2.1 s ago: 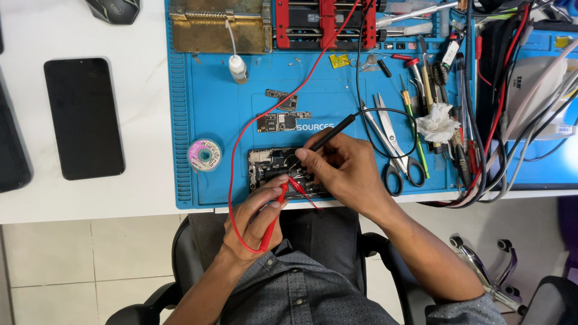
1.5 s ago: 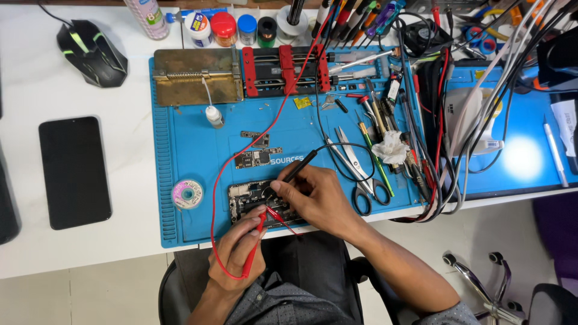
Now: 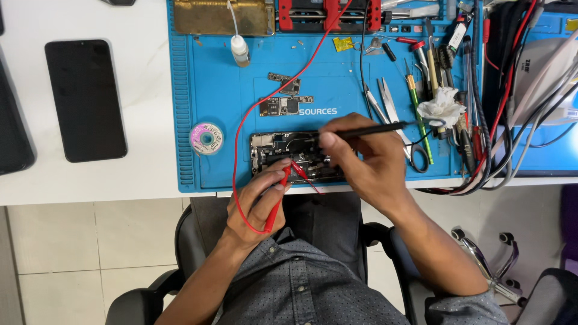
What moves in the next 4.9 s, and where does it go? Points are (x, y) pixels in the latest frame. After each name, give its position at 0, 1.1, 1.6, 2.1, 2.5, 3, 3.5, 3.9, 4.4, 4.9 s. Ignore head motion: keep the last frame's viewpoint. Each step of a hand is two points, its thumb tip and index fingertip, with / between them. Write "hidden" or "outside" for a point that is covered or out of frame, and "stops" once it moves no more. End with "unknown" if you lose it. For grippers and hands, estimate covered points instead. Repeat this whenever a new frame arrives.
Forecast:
red test probe: (278, 200) (300, 253) (305, 241) (319, 243) (316, 227) (312, 234) (315, 233) (320, 229) (316, 216) (319, 223)
black test probe: (361, 132) (409, 216) (395, 224) (380, 241) (377, 243) (403, 268) (400, 260) (401, 244) stops
left hand: (287, 183)/(287, 185) (319, 231)/(316, 229) (318, 232)/(313, 225) (325, 243)/(324, 228) (328, 242)/(320, 223) (328, 239)/(329, 228) (328, 240)/(329, 229) (334, 239)/(328, 228) (327, 229)/(326, 213) (329, 232)/(325, 217)
right hand: (322, 138)/(319, 140) (383, 221)/(362, 201) (365, 232)/(339, 212) (339, 241)/(330, 219) (340, 247)/(329, 222) (361, 262)/(363, 247) (358, 252)/(359, 240) (363, 238)/(362, 229) (372, 239)/(368, 225) (365, 239)/(362, 226)

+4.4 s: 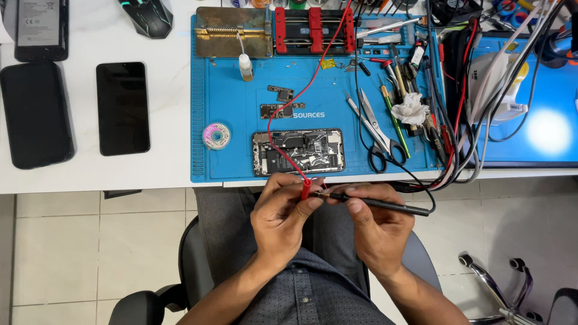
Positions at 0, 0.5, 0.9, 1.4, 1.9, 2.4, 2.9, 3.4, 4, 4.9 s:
red test probe: (306, 189) (309, 193) (275, 198) (270, 184) (269, 180) stops
black test probe: (379, 203) (377, 206) (387, 172) (318, 119) stops
left hand: (316, 199)/(315, 187) (317, 200)/(314, 189) (292, 188)/(289, 178) (281, 167)/(281, 163) stops
right hand: (352, 202)/(350, 194) (347, 204)/(345, 195) (360, 168)/(355, 164) (296, 133)/(297, 128) stops

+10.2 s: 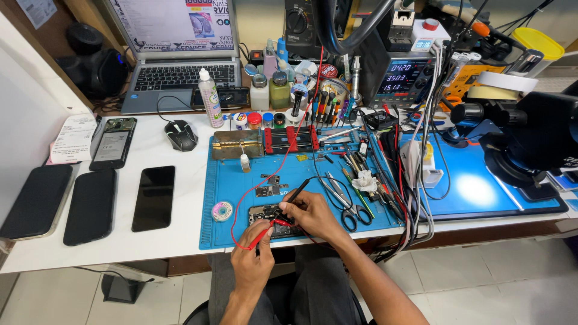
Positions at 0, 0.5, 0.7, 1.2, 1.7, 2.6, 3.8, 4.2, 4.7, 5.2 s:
red test probe: (260, 236) (261, 238) (260, 237) (260, 235) (261, 234) (261, 235) (263, 242) (263, 246) stops
right hand: (280, 205)/(281, 208) (279, 204)/(280, 208) (279, 204)/(280, 208) (279, 204)/(281, 208) (280, 204)/(280, 206) (280, 205)/(280, 207) (284, 196)/(287, 197) (279, 203)/(284, 206) stops

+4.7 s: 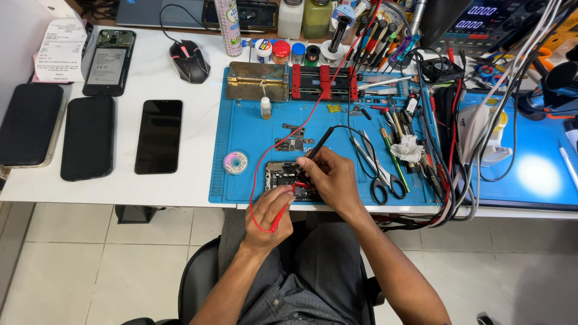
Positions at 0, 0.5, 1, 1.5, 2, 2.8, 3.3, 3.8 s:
right hand: (303, 160)/(307, 164) (303, 161)/(307, 165) (303, 161)/(307, 165) (303, 161)/(308, 165) (302, 161)/(307, 165) (300, 161)/(305, 165) (300, 161)/(305, 165) (298, 162)/(313, 175)

